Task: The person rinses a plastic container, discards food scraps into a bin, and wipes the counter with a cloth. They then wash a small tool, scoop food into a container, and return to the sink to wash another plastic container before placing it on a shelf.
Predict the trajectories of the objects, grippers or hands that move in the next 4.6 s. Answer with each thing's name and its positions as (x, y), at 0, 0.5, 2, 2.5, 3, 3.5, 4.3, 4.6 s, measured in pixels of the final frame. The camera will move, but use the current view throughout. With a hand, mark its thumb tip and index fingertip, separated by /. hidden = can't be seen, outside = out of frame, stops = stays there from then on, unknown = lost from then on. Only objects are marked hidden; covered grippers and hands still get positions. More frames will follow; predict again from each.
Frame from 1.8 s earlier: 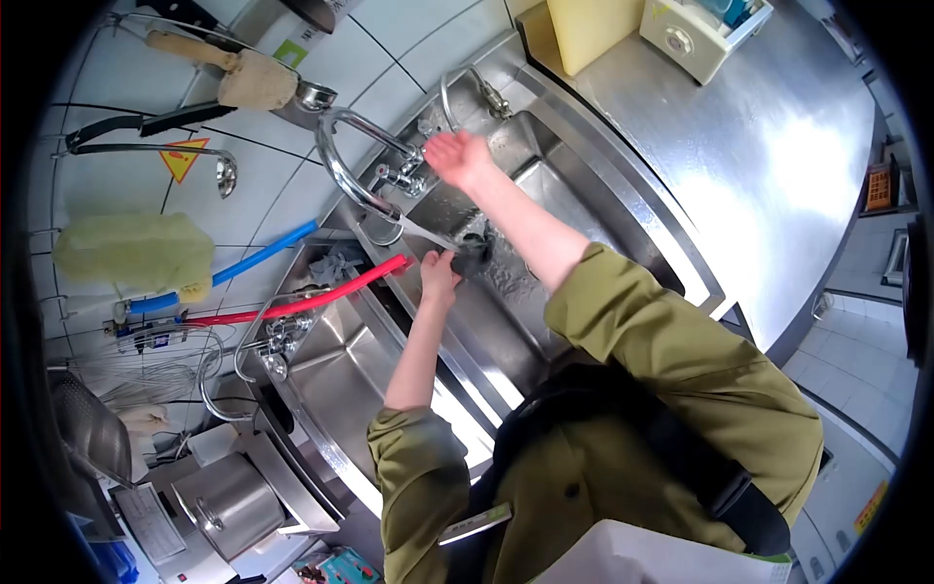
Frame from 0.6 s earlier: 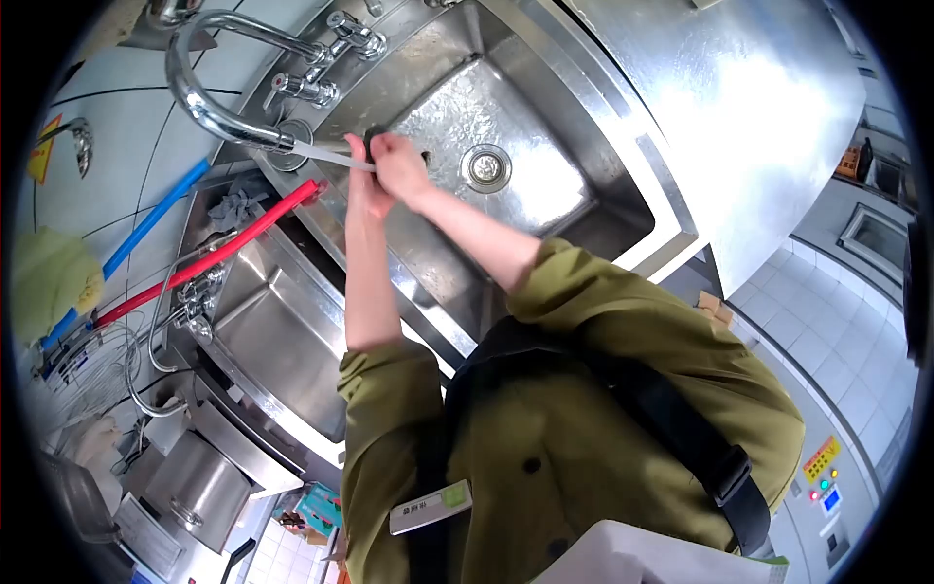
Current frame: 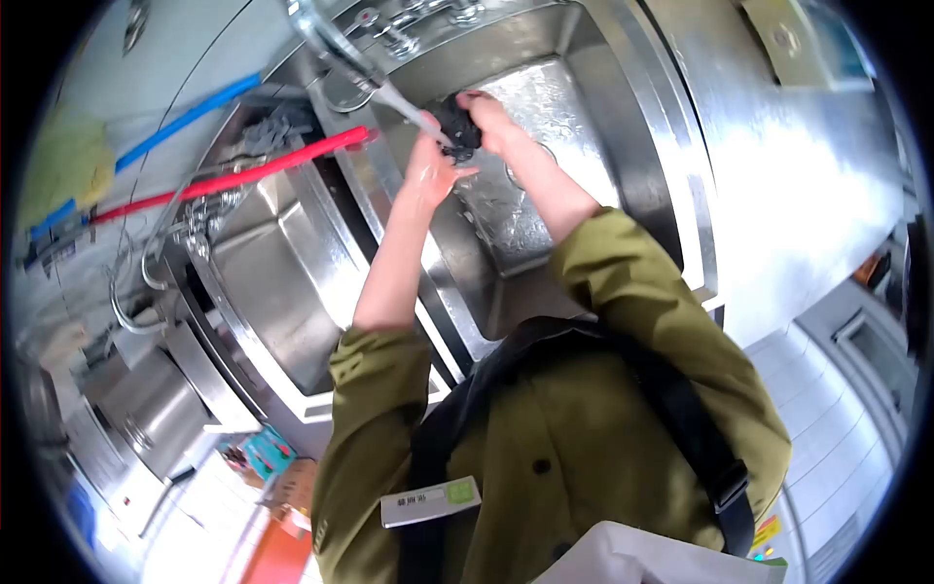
dark gray cloth: (455, 127) (460, 132) (465, 137) (446, 117) (444, 124) (463, 135) (478, 164) (439, 124)
left hand: (432, 113)/(457, 117) (450, 128)/(457, 131) (429, 108)/(433, 97) (437, 126)/(455, 123) (424, 123)/(451, 117) (419, 130)/(445, 126) (444, 141)/(456, 135) (416, 113)/(422, 109)
right hand: (462, 94)/(458, 101) (460, 111)/(467, 113) (468, 123)/(452, 132) (415, 138)/(428, 135) (422, 124)/(438, 114) (495, 102)/(476, 111) (490, 123)/(485, 110) (486, 154)/(486, 145)

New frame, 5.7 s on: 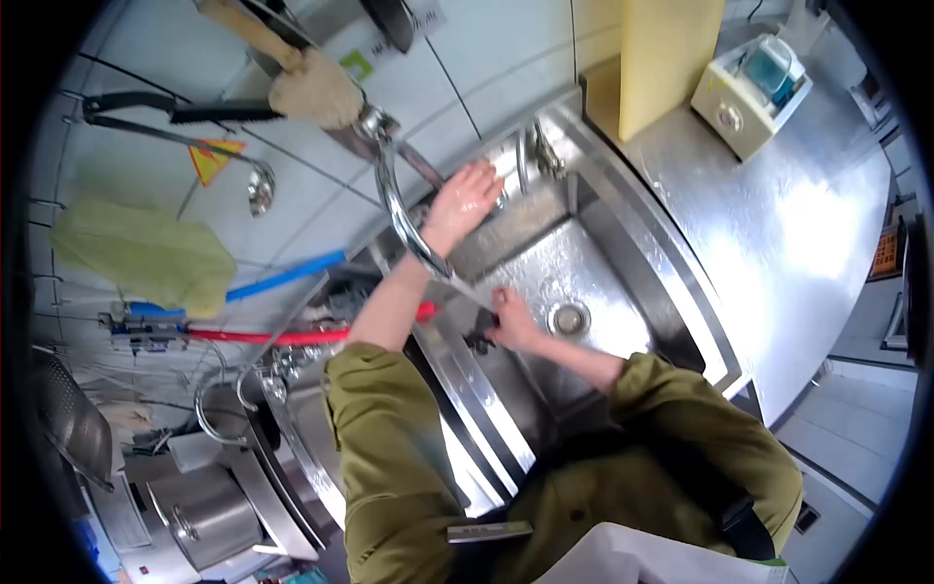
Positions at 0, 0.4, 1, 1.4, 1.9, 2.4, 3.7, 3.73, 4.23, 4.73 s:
dark gray cloth: (485, 330) (517, 304) (616, 279) (587, 255) (586, 285) (585, 316) (687, 262) (681, 269) (734, 145) (832, 293)
left hand: (486, 198)/(494, 185) (513, 228)/(501, 216) (545, 308)/(574, 309) (526, 316)/(531, 316) (591, 384)/(588, 378) (578, 349)/(569, 339) (524, 358)/(520, 353) (542, 346)/(537, 340) (517, 363)/(503, 357) (512, 345)/(505, 336)
right hand: (489, 335)/(491, 306) (515, 331)/(522, 300) (567, 352)/(565, 298) (533, 326)/(535, 321) (580, 343)/(582, 335) (564, 326)/(562, 338) (753, 291)/(755, 265) (755, 289)/(751, 265) (789, 187)/(789, 175) (836, 315)/(846, 299)

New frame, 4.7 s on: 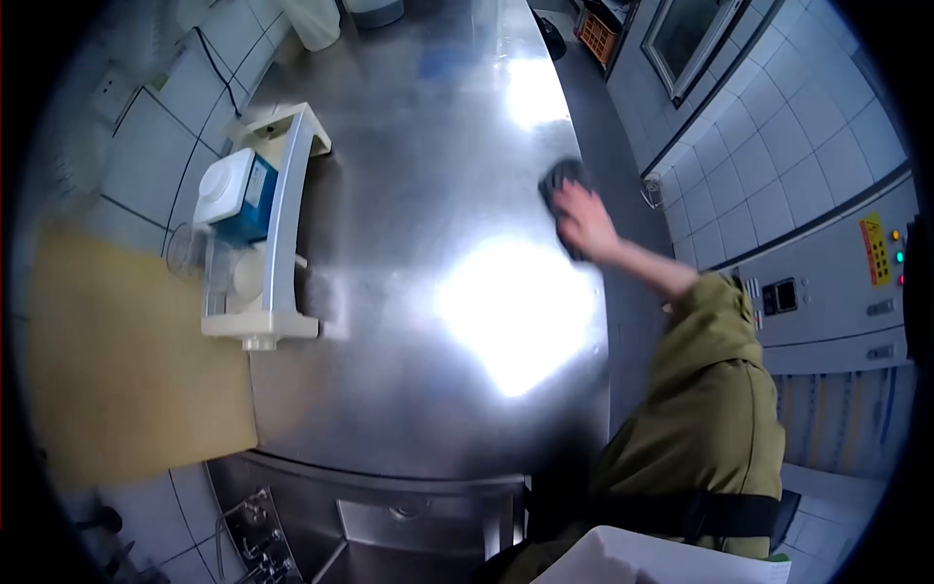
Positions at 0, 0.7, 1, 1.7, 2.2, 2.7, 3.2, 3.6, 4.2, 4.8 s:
dark gray cloth: (565, 197) (301, 426) (450, 415) (487, 549) (430, 383) (430, 383) hidden hidden hidden hidden
flat brown cardboard piece: (698, 312) (698, 312) (698, 312) (698, 312) (698, 312) (698, 312) (694, 317) (675, 349) outside outside
left hand: (378, 583)/(372, 580) outside outside outside outside (648, 473)/(638, 473) (662, 501)/(659, 505) (679, 561)/(675, 564) unknown
right hand: (570, 267)/(561, 240) (316, 487)/(298, 479) (492, 502)/(470, 508) outside (672, 464)/(674, 447) (720, 346)/(721, 341) (709, 331)/(708, 330) (693, 356)/(691, 351) outside outside

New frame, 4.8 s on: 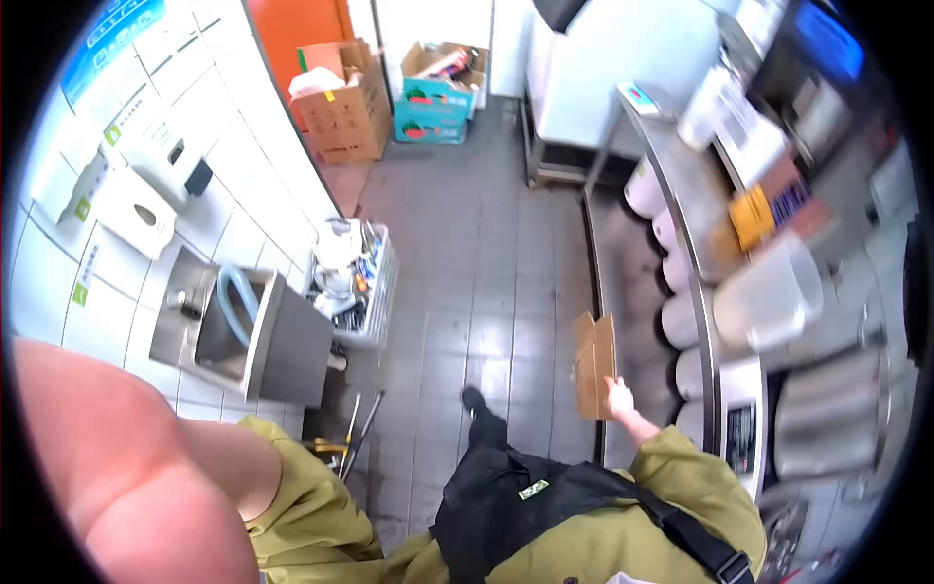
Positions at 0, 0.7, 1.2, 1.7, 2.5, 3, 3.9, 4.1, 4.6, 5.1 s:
flat brown cardboard piece: (594, 365) (492, 126) (366, 17) (333, 41) hidden hidden hidden hidden hidden hidden
right hand: (612, 397)/(608, 380) (500, 114)/(501, 108) (377, 10)/(375, 7) (338, 42)/(334, 40) (257, 63)/(254, 64) (219, 103)/(221, 104) (115, 232)/(117, 232) (97, 273)/(98, 274) (89, 329)/(92, 333) (122, 351)/(125, 353)

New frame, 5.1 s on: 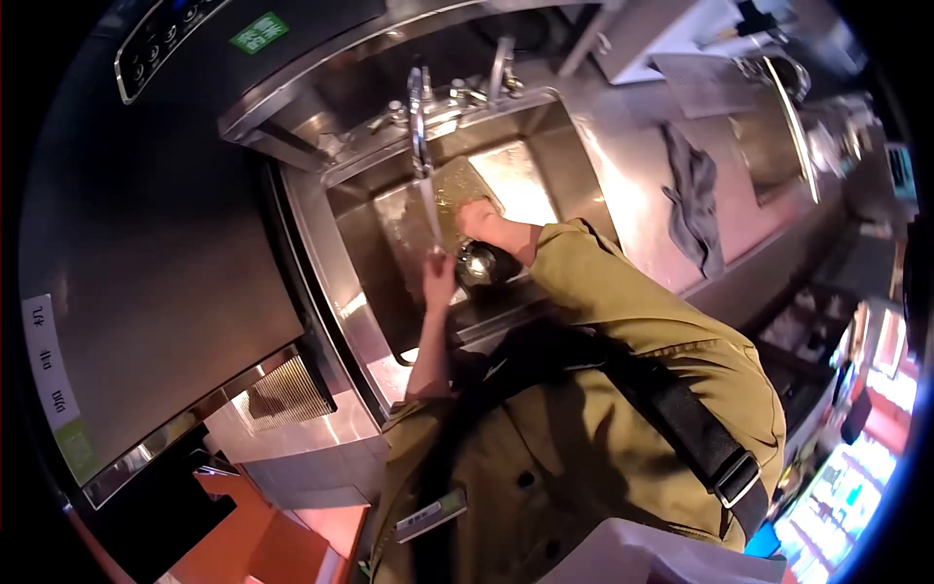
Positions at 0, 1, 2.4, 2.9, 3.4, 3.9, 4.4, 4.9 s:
clear blender jar: (458, 207) (462, 214) (473, 223) (448, 175) (422, 213) (511, 259) (521, 350) (424, 364)
black square blender lid: (483, 264) (483, 264) (483, 264) (483, 264) (488, 240) (546, 197) (465, 233) (453, 241)
left hand: (445, 254)/(432, 254) (449, 208)/(430, 189) (434, 209)/(435, 201) (420, 214)/(411, 189) (395, 254)/(376, 244) (557, 250)/(538, 228) (466, 344)/(413, 298) (360, 379)/(316, 342)
right hand: (465, 226)/(464, 224) (439, 188)/(440, 190) unknown

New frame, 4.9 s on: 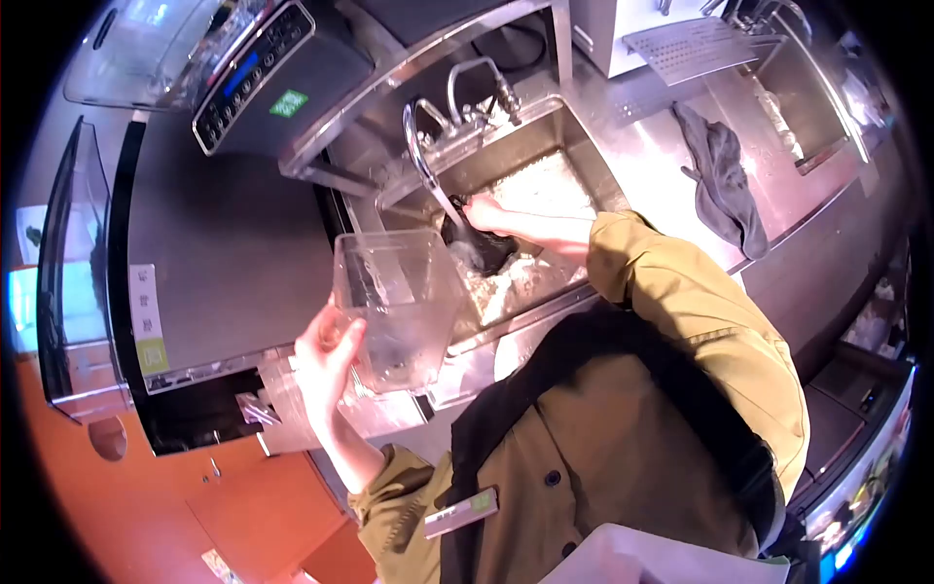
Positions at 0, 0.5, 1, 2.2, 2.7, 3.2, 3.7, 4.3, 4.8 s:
clear blender jar: (395, 310) (453, 316) (798, 259) hidden hidden hidden hidden hidden hidden
black square blender lid: (477, 241) (525, 192) (877, 236) hidden hidden hidden hidden hidden hidden
left hand: (357, 324)/(335, 302) (423, 314)/(401, 274) (774, 221)/(769, 195) unknown
right hand: (467, 205)/(475, 195) (490, 164)/(492, 160) (823, 246)/(832, 228) (884, 138)/(880, 143) unknown

